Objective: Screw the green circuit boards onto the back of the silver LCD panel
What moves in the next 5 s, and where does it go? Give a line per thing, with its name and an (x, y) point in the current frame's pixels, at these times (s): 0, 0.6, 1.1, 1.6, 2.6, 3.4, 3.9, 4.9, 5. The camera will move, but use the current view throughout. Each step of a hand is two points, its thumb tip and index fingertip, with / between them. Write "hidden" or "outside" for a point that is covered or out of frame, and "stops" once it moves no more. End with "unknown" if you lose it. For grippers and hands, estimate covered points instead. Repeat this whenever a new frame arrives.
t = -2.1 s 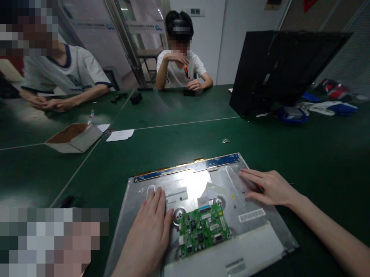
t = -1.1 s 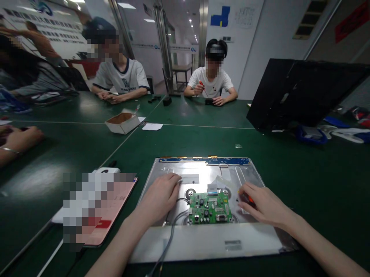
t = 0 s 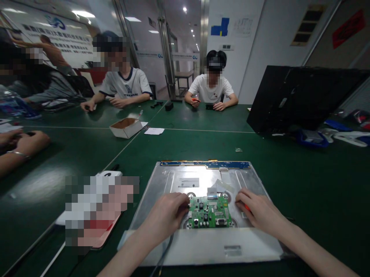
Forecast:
green circuit board with gray cable: (210, 212) (210, 212) (210, 212) (210, 212) (210, 212) (210, 212) (210, 213) (204, 192) (206, 188)
orange and black screwdriver: (247, 209) (247, 209) (247, 209) (245, 207) (244, 205) hidden hidden (254, 188) hidden
left hand: (185, 208)/(189, 210) (184, 206)/(188, 207) (182, 206)/(186, 208) (182, 204)/(185, 207) (192, 187)/(193, 186) (189, 185)/(191, 187) (190, 186)/(192, 188) (189, 185)/(192, 187) (187, 184)/(191, 186)
right hand: (240, 205)/(235, 204) (243, 208)/(235, 205) (245, 208)/(235, 206) (244, 208)/(235, 205) (244, 206)/(234, 202) (217, 180)/(215, 183) (201, 185)/(197, 184) (210, 189)/(209, 191) (210, 182)/(210, 184)

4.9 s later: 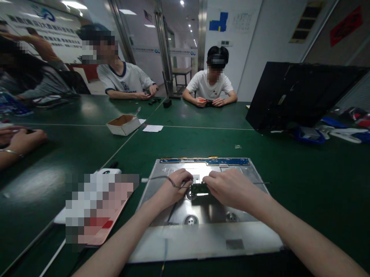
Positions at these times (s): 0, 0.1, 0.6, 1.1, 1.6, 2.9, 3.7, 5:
green circuit board with gray cable: (205, 189) (207, 184) (208, 184) (202, 210) (200, 212) (222, 204) stops
orange and black screwdriver: (254, 183) hidden hidden hidden hidden (232, 160) (233, 157) hidden
silver LCD panel: (208, 202) (208, 202) (208, 202) (208, 202) (208, 202) (209, 202) (217, 200) (217, 199)
left hand: (189, 182)/(192, 183) (187, 181)/(191, 183) (187, 181)/(191, 183) (191, 181)/(193, 182) (191, 181)/(193, 183) (196, 180)/(200, 172) (205, 178)/(208, 171) (202, 185)/(202, 190)
right hand: (211, 185)/(210, 188) (211, 178)/(210, 180) (211, 178)/(209, 178) (213, 222)/(208, 209) (208, 224)/(201, 202) (223, 163)/(216, 160) (224, 163)/(215, 157) unknown

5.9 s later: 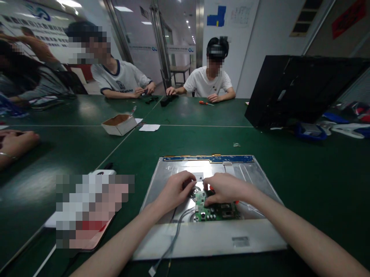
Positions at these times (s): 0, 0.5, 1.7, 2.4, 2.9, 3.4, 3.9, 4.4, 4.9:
orange and black screwdriver: (212, 189) (212, 188) (241, 172) (241, 174) (240, 175) (239, 176) (238, 176) (237, 175) (229, 169)
left hand: (194, 182)/(196, 184) (195, 183)/(196, 186) (197, 186)/(197, 186) (196, 188)/(200, 190) (197, 191)/(200, 193) stops
right hand: (206, 209)/(205, 191) (204, 207)/(205, 190) (217, 149)/(225, 161) (220, 146)/(228, 161) (219, 146)/(227, 162) (217, 149)/(225, 163) (217, 149)/(225, 163) (217, 147)/(224, 157) (223, 159)/(225, 143)

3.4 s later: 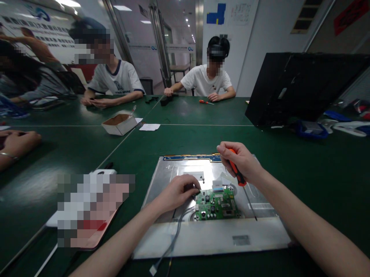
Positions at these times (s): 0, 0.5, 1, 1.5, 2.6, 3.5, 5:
orange and black screwdriver: (239, 175) (238, 175) (237, 174) (229, 168) (212, 161) (204, 166) (202, 170)
right hand: (217, 147)/(225, 162) (217, 147)/(225, 162) (217, 146)/(224, 156) (223, 158)/(225, 142) (207, 166)/(213, 149) (203, 174)/(197, 160) (203, 177)/(194, 162)

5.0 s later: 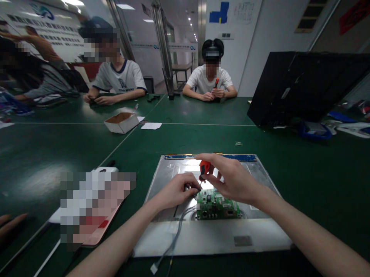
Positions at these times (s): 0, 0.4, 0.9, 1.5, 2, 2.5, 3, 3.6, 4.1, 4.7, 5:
right hand: (205, 177)/(196, 161) (203, 176)/(195, 162) (206, 177)/(195, 159) (207, 176)/(194, 162) (206, 174)/(196, 159) (204, 175)/(196, 163) (203, 176)/(196, 165) (203, 175)/(200, 166) (195, 175)/(198, 168) (202, 175)/(205, 171) (204, 177)/(203, 175)

